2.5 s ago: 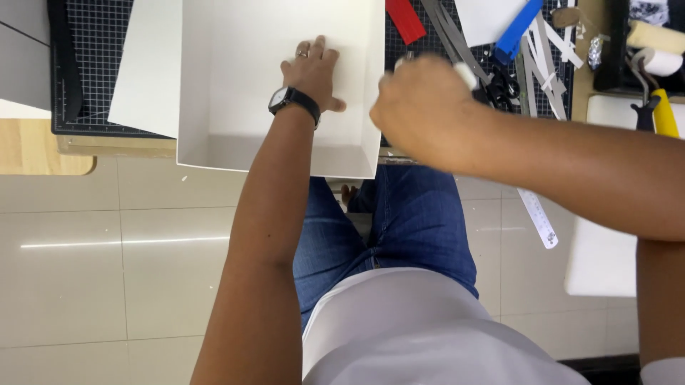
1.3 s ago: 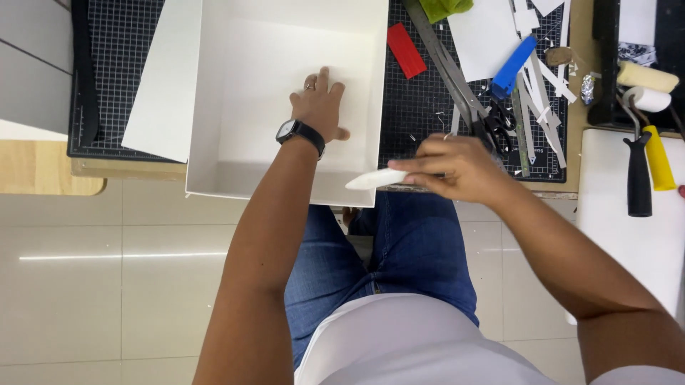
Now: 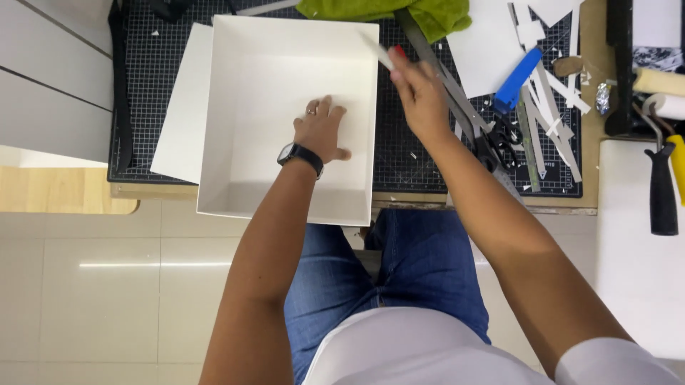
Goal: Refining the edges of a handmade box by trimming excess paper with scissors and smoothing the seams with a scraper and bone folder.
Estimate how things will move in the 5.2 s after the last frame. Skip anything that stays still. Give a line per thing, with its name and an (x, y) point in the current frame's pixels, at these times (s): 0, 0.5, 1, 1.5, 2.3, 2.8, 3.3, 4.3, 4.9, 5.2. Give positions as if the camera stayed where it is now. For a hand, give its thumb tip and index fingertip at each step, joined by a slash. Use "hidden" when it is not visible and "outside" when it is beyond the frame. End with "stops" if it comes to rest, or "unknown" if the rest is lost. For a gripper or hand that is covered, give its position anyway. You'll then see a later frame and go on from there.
white open cardboard box: (290, 118) (288, 115) (297, 124) (296, 121) (296, 127) (305, 131) (301, 134) (286, 140) stops
white bone folder: (390, 62) (398, 249) (421, 228) (432, 229) (442, 218) (446, 222) (448, 222) (422, 129) (419, 148) (415, 145)
left hand: (349, 159)/(342, 115) (347, 157)/(343, 117) (379, 212)/(363, 207) (375, 166)/(364, 167) (389, 162)/(375, 169) (408, 205)/(380, 162) (408, 218)/(389, 186) (393, 208)/(387, 202) (380, 206)/(384, 202) (381, 206)/(384, 201)
right hand: (396, 80)/(396, 55) (412, 257)/(400, 240) (433, 239)/(423, 219) (444, 239)/(434, 221) (451, 229)/(442, 210) (457, 234)/(447, 215) (457, 232)/(448, 214) (406, 138)/(393, 129) (411, 151)/(393, 149) (413, 154)/(390, 151)

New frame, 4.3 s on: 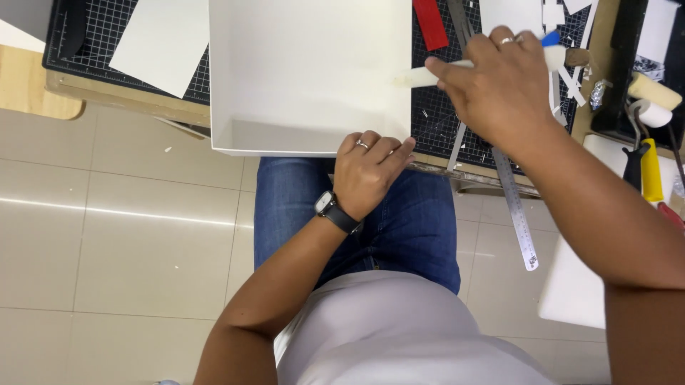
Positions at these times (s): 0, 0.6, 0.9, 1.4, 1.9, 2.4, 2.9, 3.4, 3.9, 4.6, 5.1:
white open cardboard box: (310, 48) (309, 50) (306, 50) (308, 48) (308, 48) (316, 45) (323, 39) (325, 39) (330, 38) (326, 45) (302, 34)
white bone folder: (462, 70) (457, 88) (452, 85) (439, 120) (441, 141) (438, 109) (418, 120) (411, 152) (410, 163) (473, 159) (454, 141)
left hand: (414, 151)/(410, 143) (401, 146)/(409, 142) (402, 147)/(408, 141) (404, 147)/(406, 139) (414, 151)/(403, 121) (410, 150)/(403, 112) (406, 152)/(405, 107) (401, 154)/(406, 106) (400, 154)/(409, 107) (456, 112)/(432, 62) (380, 109)/(389, 86)
right hand: (441, 78)/(430, 64) (447, 91)/(427, 85) (449, 95)/(422, 89) (430, 120)/(418, 113) (430, 141)/(431, 117) (428, 118)/(434, 96) (416, 127)/(421, 106) (416, 162)/(414, 143) (415, 174)/(410, 158) (480, 161)/(476, 140) (465, 138)/(460, 119)

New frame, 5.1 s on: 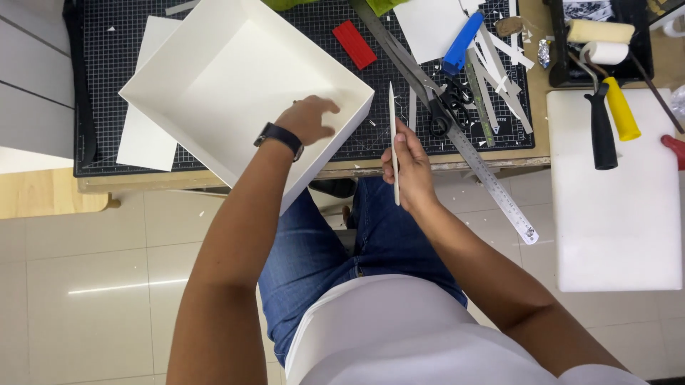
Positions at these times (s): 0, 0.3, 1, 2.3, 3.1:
white open cardboard box: (248, 94) (248, 93) (249, 97) (282, 138) (305, 151)
white bone folder: (394, 142) (396, 125) (377, 98) (386, 101) (341, 54)
left hand: (334, 132)/(337, 110) (327, 157)/(334, 117) (326, 159)/(334, 117) (371, 132)/(371, 103) (346, 162)/(354, 105)
right hand: (401, 137)/(395, 121) (402, 121)/(395, 107) (389, 108)/(382, 89) (380, 78)/(384, 77) (360, 56)/(353, 47)

